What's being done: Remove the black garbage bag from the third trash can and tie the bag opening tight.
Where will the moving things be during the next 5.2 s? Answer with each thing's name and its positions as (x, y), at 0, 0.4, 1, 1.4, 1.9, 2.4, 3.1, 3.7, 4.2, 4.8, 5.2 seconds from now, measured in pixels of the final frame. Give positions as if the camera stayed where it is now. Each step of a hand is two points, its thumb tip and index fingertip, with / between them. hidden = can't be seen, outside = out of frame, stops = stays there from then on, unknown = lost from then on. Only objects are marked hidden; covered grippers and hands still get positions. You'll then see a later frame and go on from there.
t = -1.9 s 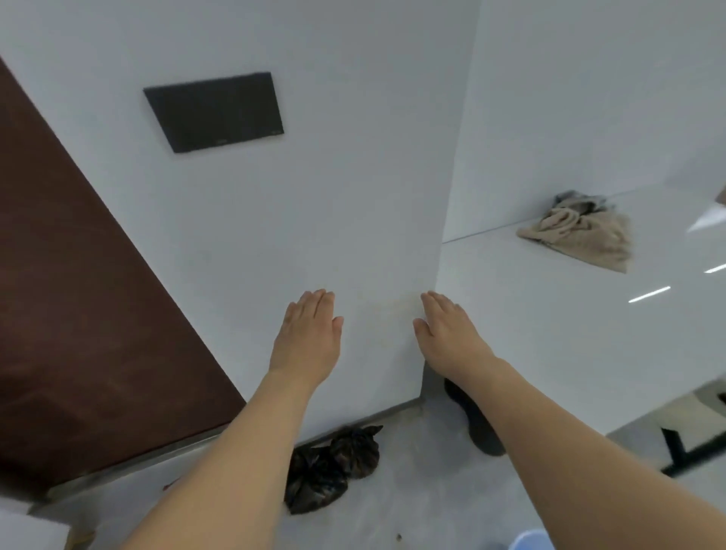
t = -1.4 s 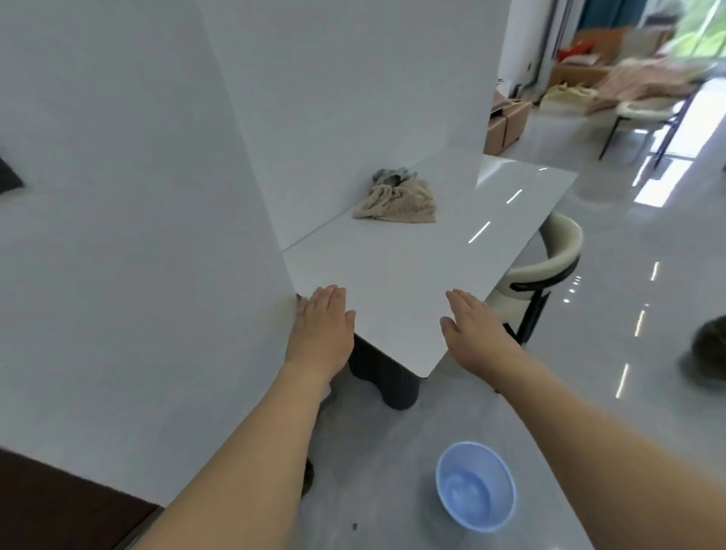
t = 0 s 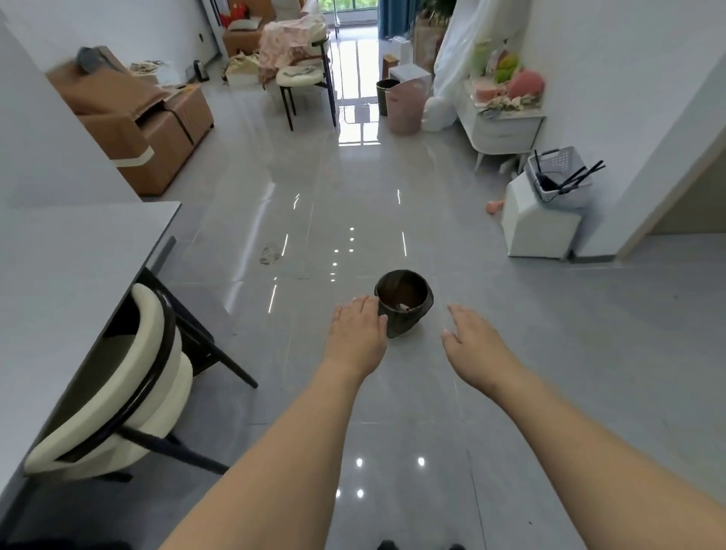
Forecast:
black garbage bag: (403, 303) (403, 303) (403, 303) (403, 303) (404, 301) (405, 293) (391, 271) (363, 280) (424, 253) (470, 302) (471, 304)
left hand: (381, 316)/(373, 298) (401, 242)/(391, 235) (392, 231)/(384, 231) (380, 306)/(379, 315) (390, 314)/(392, 315) (383, 280)/(386, 281) (352, 258)/(360, 260) (343, 256)/(349, 261) (406, 225)/(409, 232) (456, 303)/(455, 302) (462, 316)/(447, 312)
right hand: (446, 329)/(452, 303) (480, 253)/(478, 246) (451, 227)/(451, 227) (435, 285)/(439, 292) (426, 296)/(423, 300) (423, 272)/(423, 273) (399, 229)/(403, 233) (377, 230)/(383, 236) (440, 205)/(444, 212) (480, 264)/(481, 265) (484, 264)/(481, 265)

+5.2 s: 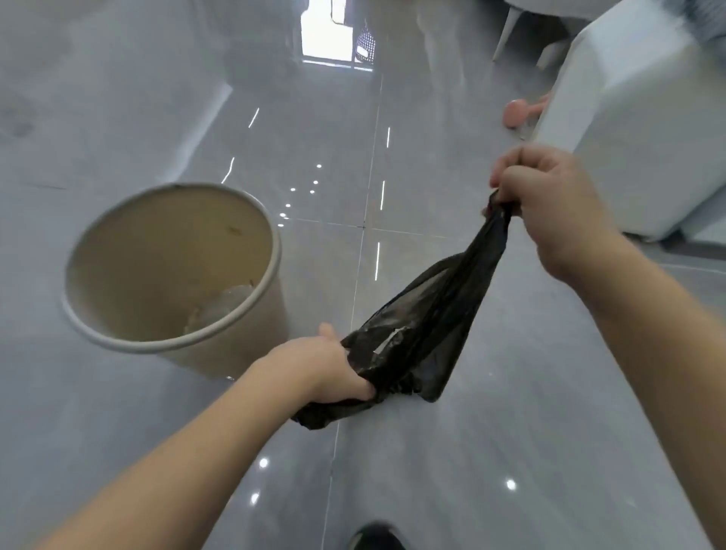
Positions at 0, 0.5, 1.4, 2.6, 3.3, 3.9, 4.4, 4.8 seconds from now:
black garbage bag: (417, 337) (388, 344) (421, 337) (377, 339) (358, 355) (351, 370) (365, 403) (365, 393)
left hand: (370, 388)/(329, 357) (347, 343)/(325, 357) (328, 347)/(325, 352) (361, 388)/(330, 377) (346, 416)/(338, 418) (290, 342)/(288, 348) (341, 324)/(350, 332) (336, 337)/(343, 346)
right hand: (500, 190)/(487, 187) (401, 367)/(366, 269) (429, 280)/(459, 257) (444, 310)/(443, 319) (382, 305)/(377, 287) (341, 365)/(348, 368) (351, 395)/(383, 395) (358, 376)/(383, 374)

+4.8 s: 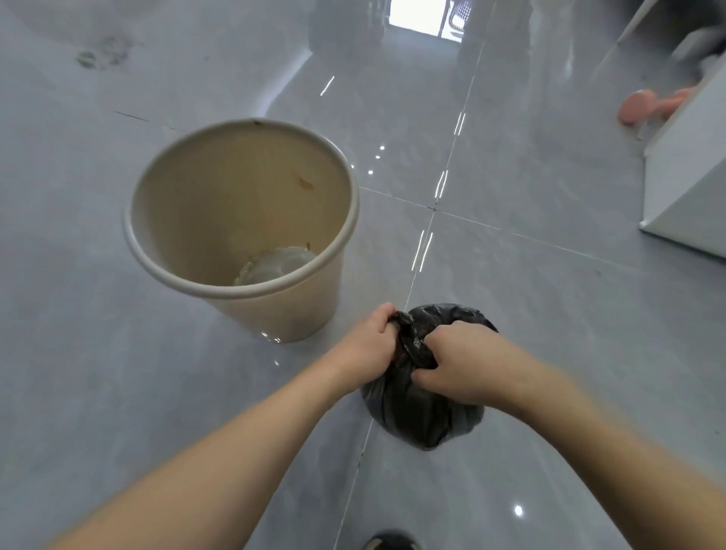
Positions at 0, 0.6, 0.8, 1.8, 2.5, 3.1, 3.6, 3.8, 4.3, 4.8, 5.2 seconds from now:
black garbage bag: (420, 391) (409, 398) (409, 398) (406, 382) (420, 385) (418, 374) (413, 369) (404, 375) (414, 343) (428, 427) (419, 414)
left hand: (395, 321)/(403, 332) (410, 321)/(418, 332) (398, 325)/(398, 333) (421, 312)/(426, 324) (406, 342)/(415, 334) (392, 338)/(393, 310) (375, 336)/(372, 362) (330, 363)/(325, 384) (408, 409)/(397, 410) (392, 320)/(397, 335) (386, 336)/(382, 339)
right hand: (416, 371)/(447, 375) (433, 389)/(441, 397) (436, 362)/(458, 373) (455, 346)/(447, 326) (446, 361)/(439, 354) (449, 337)/(438, 344) (476, 312)/(483, 315) (460, 336)/(484, 376) (420, 344)/(403, 363) (421, 386)/(438, 389) (434, 361)/(426, 356)

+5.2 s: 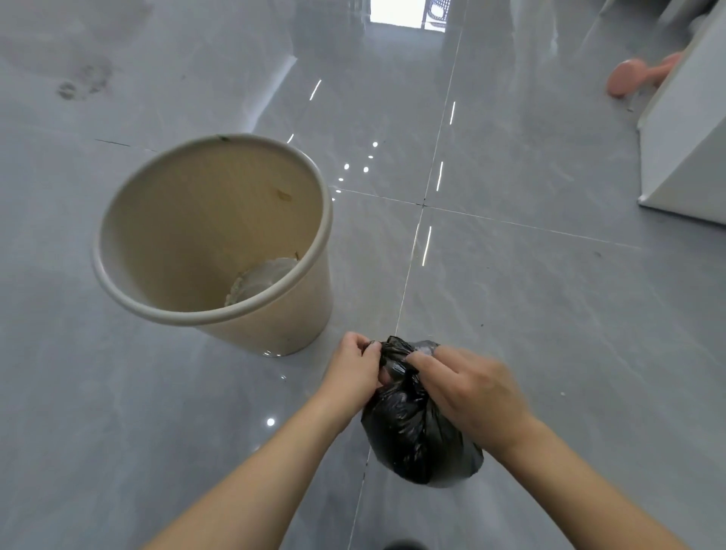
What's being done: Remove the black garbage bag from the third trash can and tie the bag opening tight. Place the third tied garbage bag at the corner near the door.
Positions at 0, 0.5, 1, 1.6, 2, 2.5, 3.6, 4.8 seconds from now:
black garbage bag: (415, 422) (419, 395) (412, 393) (427, 379) (425, 378) (415, 378) outside hidden
left hand: (377, 343)/(374, 347) (388, 363)/(386, 357) (375, 334)/(377, 332) (412, 360)/(413, 351) (413, 353)/(416, 344) (372, 349)/(373, 348) outside unknown
right hand: (426, 366)/(418, 362) (437, 369)/(459, 375) (444, 359)/(461, 363) (447, 354)/(442, 359) (445, 346)/(436, 346) (452, 314)/(450, 329) outside unknown

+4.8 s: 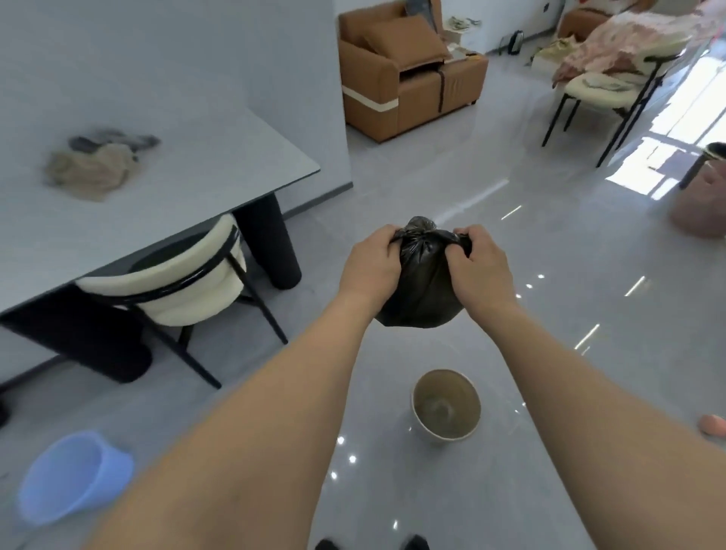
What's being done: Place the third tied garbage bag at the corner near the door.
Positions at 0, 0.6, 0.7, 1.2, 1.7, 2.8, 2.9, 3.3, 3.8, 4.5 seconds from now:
black garbage bag: (421, 278) (23, 406) outside outside outside hidden hidden hidden hidden hidden
left hand: (396, 238)/(408, 239) outside outside outside outside unknown
right hand: (453, 246)/(449, 242) (22, 349)/(19, 353) outside outside outside unknown

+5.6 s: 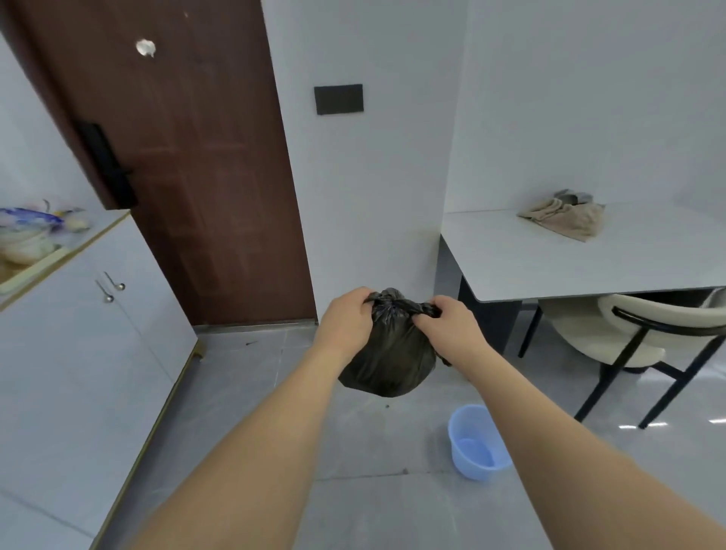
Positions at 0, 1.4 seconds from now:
black garbage bag: (389, 347) (402, 305)
left hand: (366, 297)/(382, 299) (395, 298)/(398, 302)
right hand: (418, 314)/(419, 319) (412, 300)/(410, 299)

